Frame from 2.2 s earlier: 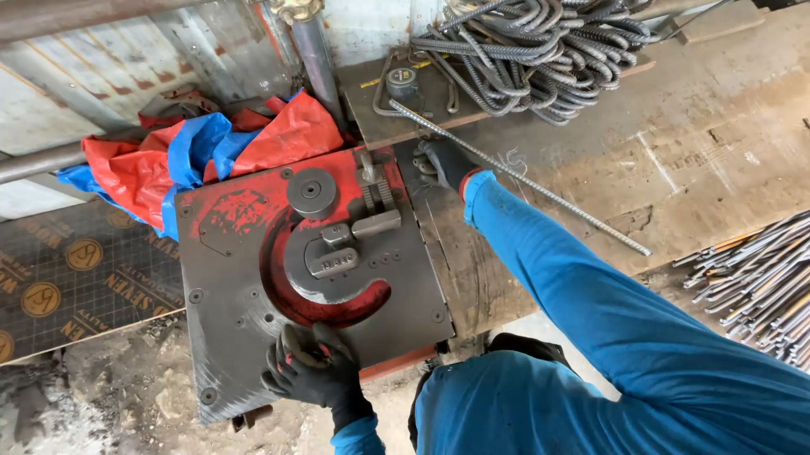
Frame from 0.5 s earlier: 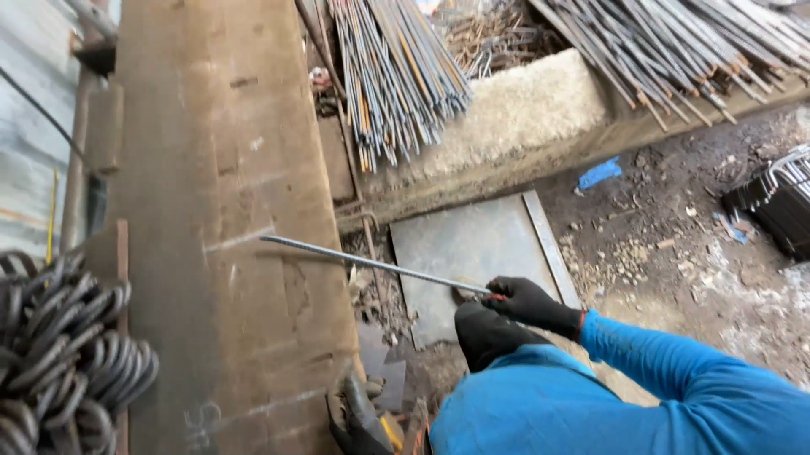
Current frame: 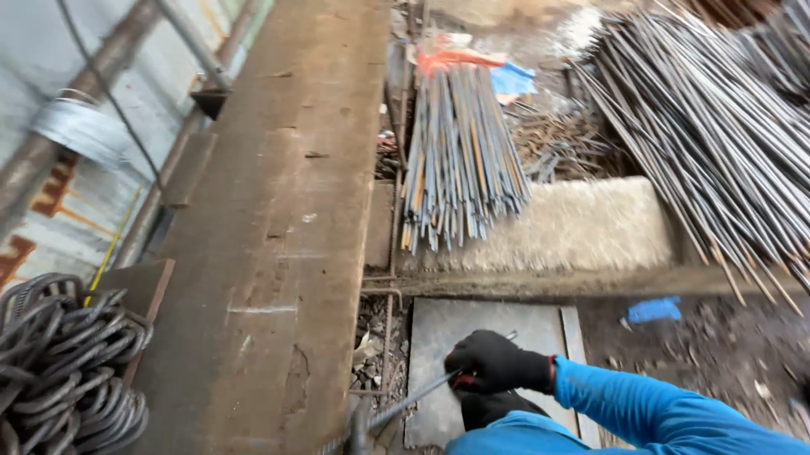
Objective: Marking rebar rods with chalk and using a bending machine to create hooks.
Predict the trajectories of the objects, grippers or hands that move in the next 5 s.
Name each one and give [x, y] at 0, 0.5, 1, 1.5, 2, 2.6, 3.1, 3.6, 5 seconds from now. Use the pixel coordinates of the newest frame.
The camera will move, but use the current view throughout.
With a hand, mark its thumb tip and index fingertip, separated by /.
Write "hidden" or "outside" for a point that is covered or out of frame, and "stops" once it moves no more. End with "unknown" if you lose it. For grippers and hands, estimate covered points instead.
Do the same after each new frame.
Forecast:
ribbed steel rebar rod: [411, 399] outside outside outside outside outside outside outside outside
right hand: [454, 380]/[454, 372] [385, 386]/[386, 365] [298, 415]/[287, 410] outside outside outside unknown

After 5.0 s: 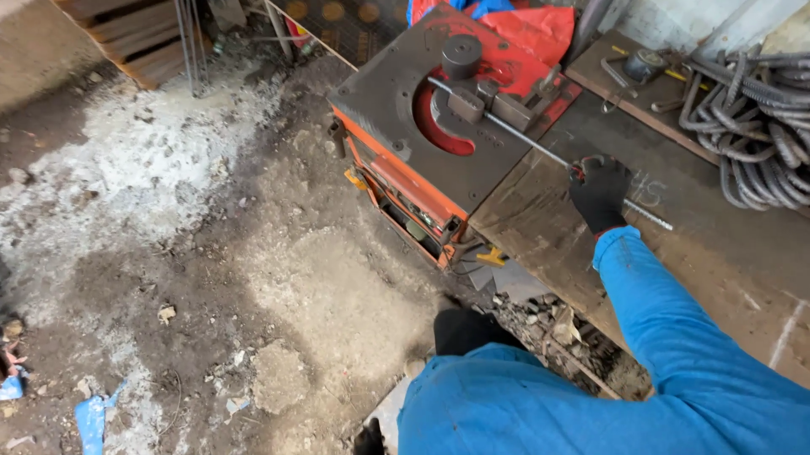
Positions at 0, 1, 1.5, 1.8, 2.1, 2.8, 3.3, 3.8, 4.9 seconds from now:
ribbed steel rebar rod: [544, 152] [547, 154] [552, 155] [547, 149] [527, 120] [447, 57] [431, 166] [416, 170] [378, 131]
left hand: [374, 412]/[385, 433] [367, 383]/[370, 398] unknown
right hand: [573, 169]/[586, 161] [586, 184]/[596, 177] [593, 185]/[603, 176] [589, 182]/[602, 172] [578, 179]/[587, 172] [427, 182]/[433, 177] [408, 266]/[401, 272] [375, 249]/[361, 258] [296, 169]/[299, 172]

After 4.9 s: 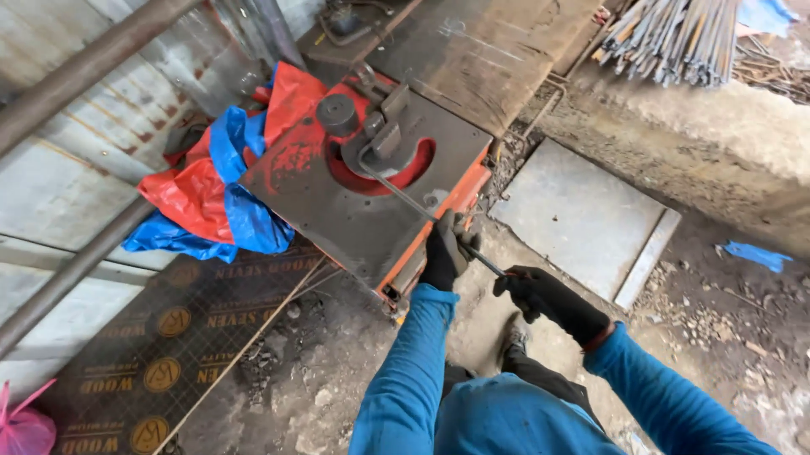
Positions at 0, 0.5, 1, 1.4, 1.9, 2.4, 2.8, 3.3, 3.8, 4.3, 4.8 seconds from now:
ribbed steel rebar rod: [430, 217] [424, 222] [408, 172] [422, 184] [419, 121] [418, 108] [422, 104] [434, 87] [461, 40] [448, 60] [451, 55]
left hand: [451, 211]/[458, 220] [444, 214]/[450, 224] [429, 195]/[434, 213] [398, 220]/[407, 206] [418, 125]/[405, 124] [469, 135]/[452, 125] [466, 151]/[455, 142] [470, 137]/[459, 134] [470, 131]/[461, 132] [468, 139]/[458, 139] [466, 138]/[456, 140]
right hand: [503, 281]/[497, 288] [487, 289]/[485, 292] [489, 251]/[486, 227] [584, 110]/[546, 110] [525, 70]/[523, 79] [498, 57]/[501, 58] [505, 50]/[504, 44] [520, 64]/[521, 40] [520, 32]/[518, 23] [511, 52]/[509, 43] [509, 50]/[506, 36]

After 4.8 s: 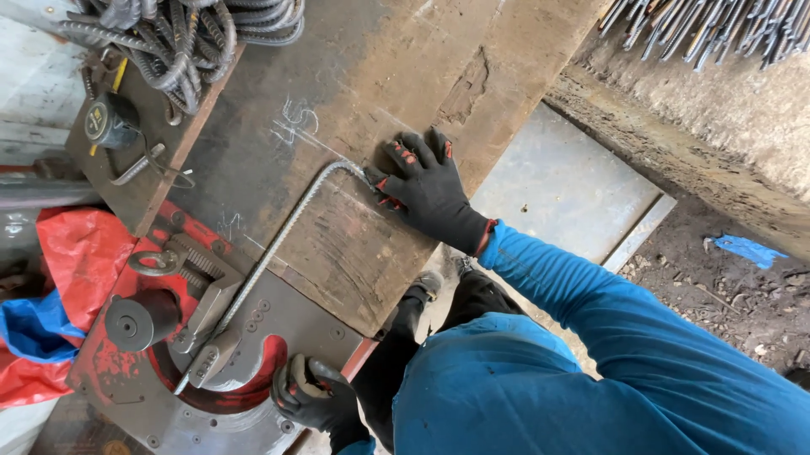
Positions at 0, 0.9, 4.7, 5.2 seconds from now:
ribbed steel rebar rod: [268, 255] [260, 261] [362, 232] [401, 242]
left hand: [309, 361]/[298, 357] [346, 406]/[312, 428] [560, 416]/[568, 412] [550, 423]/[573, 430]
right hand: [378, 194]/[370, 174] [381, 197]/[381, 181] [498, 230]/[499, 250] [495, 252]/[490, 276]

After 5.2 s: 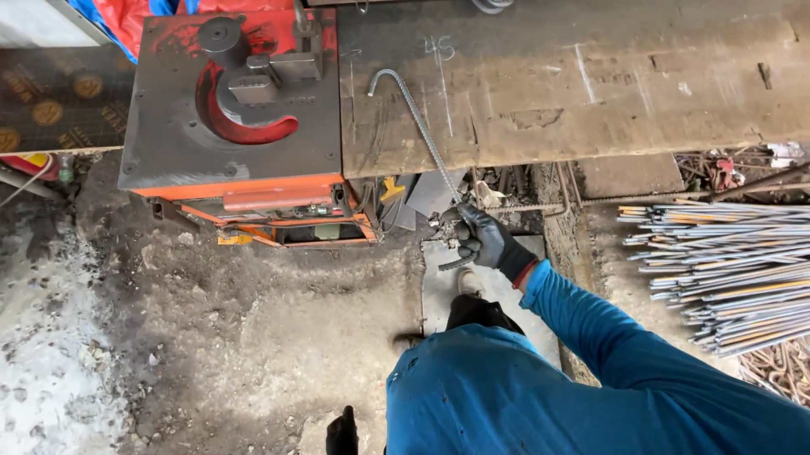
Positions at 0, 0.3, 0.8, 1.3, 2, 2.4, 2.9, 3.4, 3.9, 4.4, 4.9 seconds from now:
ribbed steel rebar rod: [428, 139] [431, 144] [432, 145] [458, 138] [460, 144] [459, 140] [456, 146] [439, 154] [440, 153] [378, 176] [392, 172]
left hand: [348, 406]/[357, 429] [336, 400]/[341, 413] [348, 401]/[353, 414] [356, 355]/[359, 379] [372, 132]/[367, 129] [393, 115]/[387, 90] [389, 108]/[382, 81] [393, 102]/[389, 87] [374, 147]/[371, 128] [325, 248]/[326, 237] [355, 228]/[357, 227]
right hand: [463, 204]/[445, 218] [471, 204]/[447, 217] [474, 203]/[461, 227] [525, 178]/[507, 191] [545, 187]/[522, 190] [542, 185]/[531, 187] [526, 194]/[513, 198] [482, 224]/[463, 226] [430, 253]/[433, 238] [387, 283]/[398, 262] [389, 267]/[396, 252]

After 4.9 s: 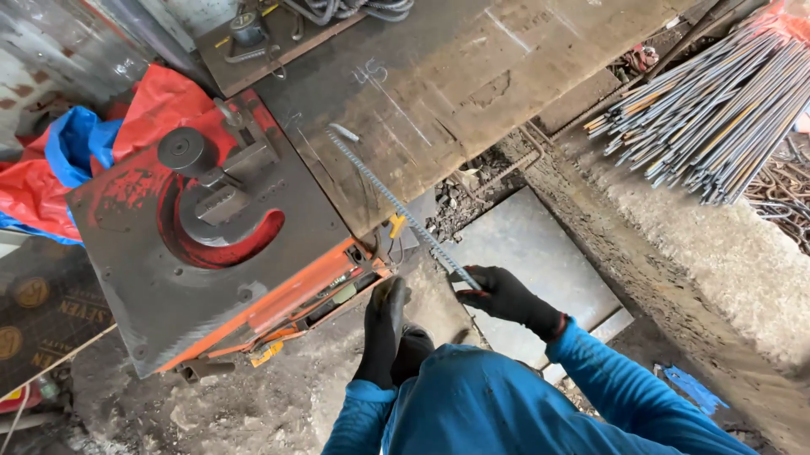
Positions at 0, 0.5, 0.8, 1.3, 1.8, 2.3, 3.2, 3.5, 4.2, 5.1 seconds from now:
ribbed steel rebar rod: [402, 210] [392, 158] [347, 161] [195, 238] [137, 313] [170, 300] [169, 298] [168, 296] [167, 298] [173, 323]
left hand: [402, 280]/[399, 278] [371, 208]/[378, 207] [350, 212]/[362, 213] [262, 241]/[261, 243] [189, 315]/[199, 328] [200, 293]/[187, 303] [196, 290]/[184, 301] [193, 288]/[185, 298] [196, 291]/[185, 301] [182, 318]/[189, 317]
right hand: [454, 297]/[449, 279] [449, 264]/[439, 251] [413, 252]/[404, 242] [264, 303]/[269, 274] [310, 120]/[306, 93] [286, 108]/[285, 81] [305, 93]/[296, 99] [304, 93]/[303, 92] [297, 105]/[300, 94] [295, 100]/[306, 89]

